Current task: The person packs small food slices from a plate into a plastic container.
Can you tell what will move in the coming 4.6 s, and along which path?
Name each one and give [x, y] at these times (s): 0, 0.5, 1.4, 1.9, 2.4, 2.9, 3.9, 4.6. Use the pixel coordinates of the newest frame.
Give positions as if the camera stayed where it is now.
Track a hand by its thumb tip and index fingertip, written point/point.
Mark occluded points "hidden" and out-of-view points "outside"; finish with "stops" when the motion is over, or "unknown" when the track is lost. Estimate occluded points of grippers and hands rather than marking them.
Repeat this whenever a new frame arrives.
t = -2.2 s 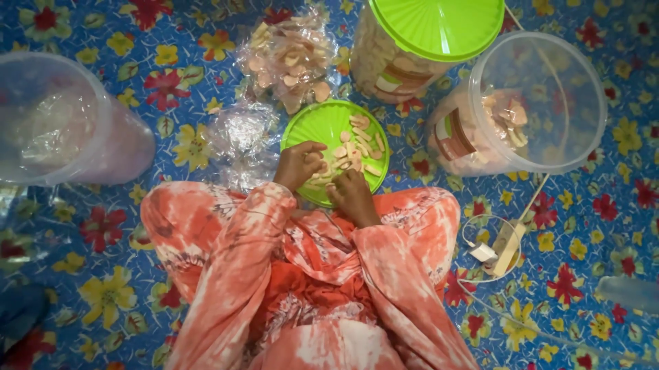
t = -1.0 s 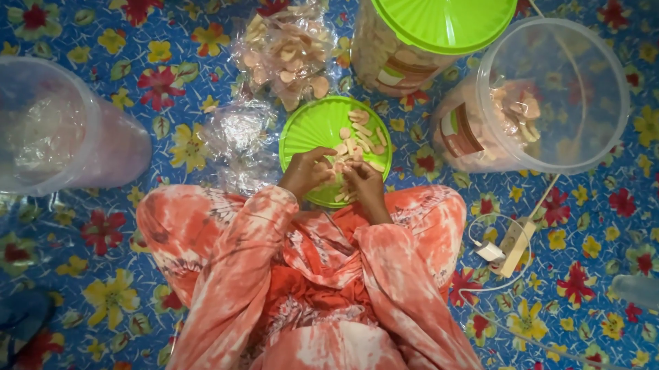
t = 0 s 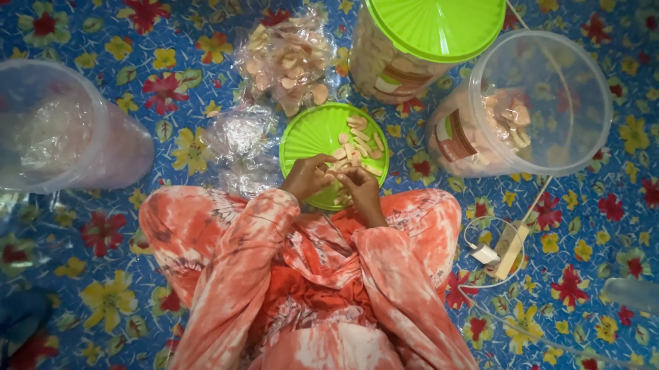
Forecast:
small clear plastic bag: [334, 176] [332, 179] [330, 179] [325, 176] [324, 174] [325, 177] [323, 177] [260, 79]
left hand: [332, 181]/[336, 162] [334, 174]/[335, 167] [334, 170]/[335, 167] [328, 162]/[328, 162] [324, 157]/[324, 159] [323, 163]/[322, 161] [323, 171]/[322, 166] [252, 107]/[245, 94]
right hand: [334, 178]/[338, 172] [331, 185]/[334, 181] [336, 179]/[335, 174] [340, 172]/[339, 172] [345, 168]/[345, 168] [349, 170]/[349, 170] stops

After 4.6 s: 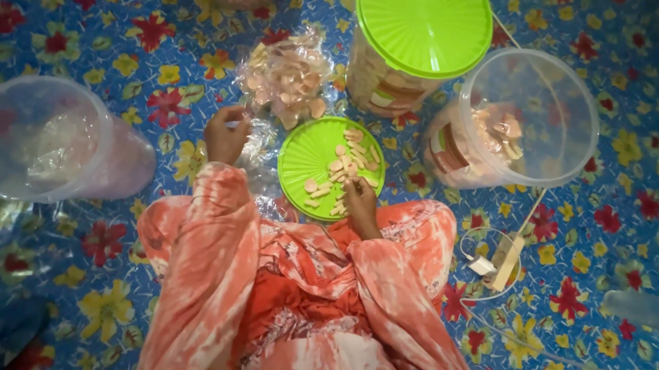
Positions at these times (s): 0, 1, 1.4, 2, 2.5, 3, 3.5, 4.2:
left hand: [250, 121]/[243, 109] [272, 164]/[274, 142] [266, 142]/[265, 143] [256, 158]/[256, 157] [250, 156]/[245, 145] [265, 161]/[267, 147] [265, 156]/[271, 153] [296, 167]/[296, 162]

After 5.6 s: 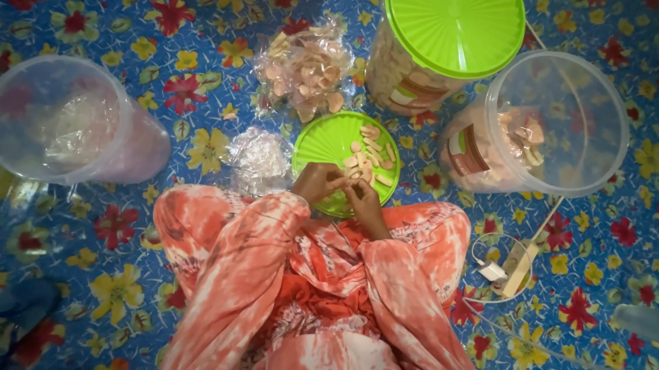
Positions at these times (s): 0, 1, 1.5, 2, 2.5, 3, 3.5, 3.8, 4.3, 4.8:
left hand: [347, 183]/[344, 179] [344, 178]/[337, 178] [330, 175]/[336, 168] [348, 190]/[349, 173] [342, 181]/[343, 167] [343, 181]/[345, 167] [345, 184]/[347, 172] [347, 186]/[347, 173] [345, 190]/[348, 176] [344, 184]/[345, 169]
right hand: [345, 188]/[346, 187] [353, 183]/[349, 181] [352, 191]/[347, 185] [352, 193]/[347, 184] [376, 179]/[375, 166] [367, 176]/[370, 171] [367, 178]/[370, 174] [359, 182]/[360, 177] [348, 190]/[347, 183] [387, 187]/[386, 176]

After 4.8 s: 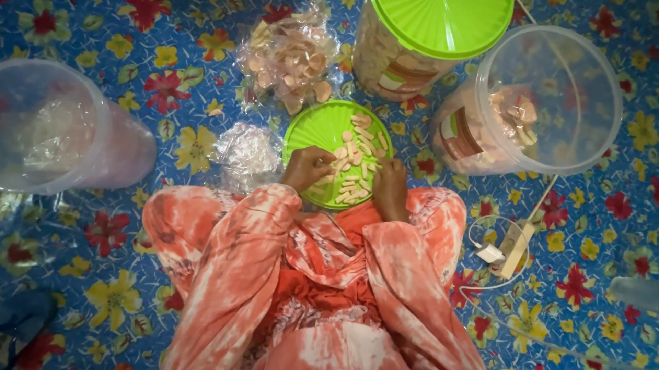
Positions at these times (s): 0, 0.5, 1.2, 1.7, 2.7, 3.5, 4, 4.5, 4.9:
right hand: [378, 174]/[377, 163] [364, 172]/[370, 159] [346, 179]/[344, 171] [343, 178]/[343, 170] [343, 175]/[346, 170] [347, 168]/[350, 159] [350, 179]/[350, 171] [348, 181]/[347, 173] [347, 180]/[344, 172]

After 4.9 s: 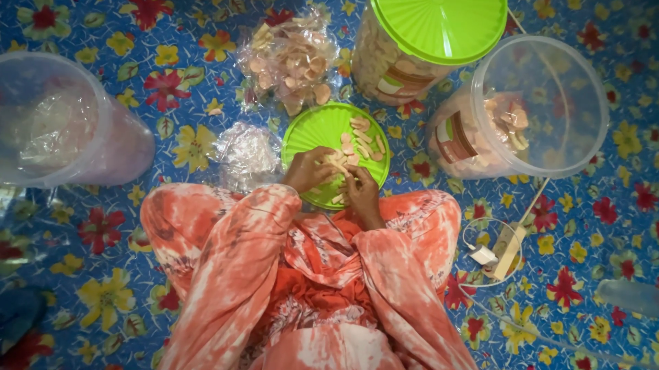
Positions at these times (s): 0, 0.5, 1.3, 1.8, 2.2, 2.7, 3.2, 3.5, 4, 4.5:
left hand: [335, 173]/[335, 153] [339, 175]/[341, 160] [334, 165]/[334, 162] [331, 163]/[332, 161] [333, 168]/[332, 166] [331, 169]/[329, 171] [334, 164]/[330, 168] [333, 159]/[329, 167] [335, 156]/[330, 158] [331, 152]/[330, 156]
right hand: [347, 175]/[343, 167] [341, 173]/[340, 165] [337, 178]/[332, 173] [334, 177]/[337, 172] [335, 177]/[338, 175] [335, 176]/[341, 177] [332, 176]/[332, 172] [337, 172]/[336, 172] [339, 167]/[339, 167] [343, 166]/[343, 168]

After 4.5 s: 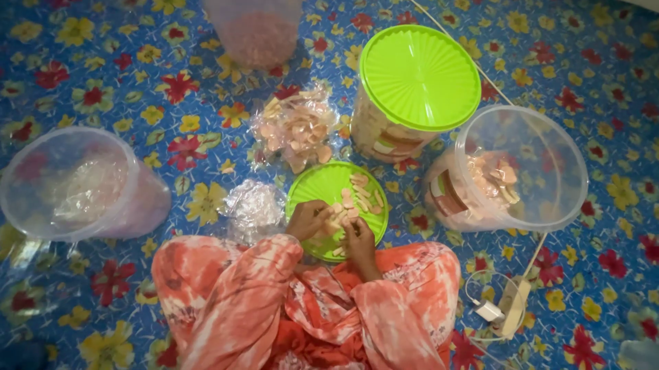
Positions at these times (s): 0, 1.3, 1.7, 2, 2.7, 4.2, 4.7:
small clear plastic bag: [334, 221] [287, 133] hidden hidden hidden hidden hidden
left hand: [333, 209]/[332, 213] [291, 142]/[282, 124] [243, 194]/[248, 189] [264, 214]/[260, 194] [265, 207]/[272, 194] [327, 236]/[330, 222] [331, 234]/[334, 214]
right hand: [345, 222]/[345, 223] [350, 229]/[349, 226] [345, 231]/[345, 227] [345, 232]/[345, 227] [343, 231]/[342, 227] [335, 239]/[333, 235] [335, 238]/[335, 236]

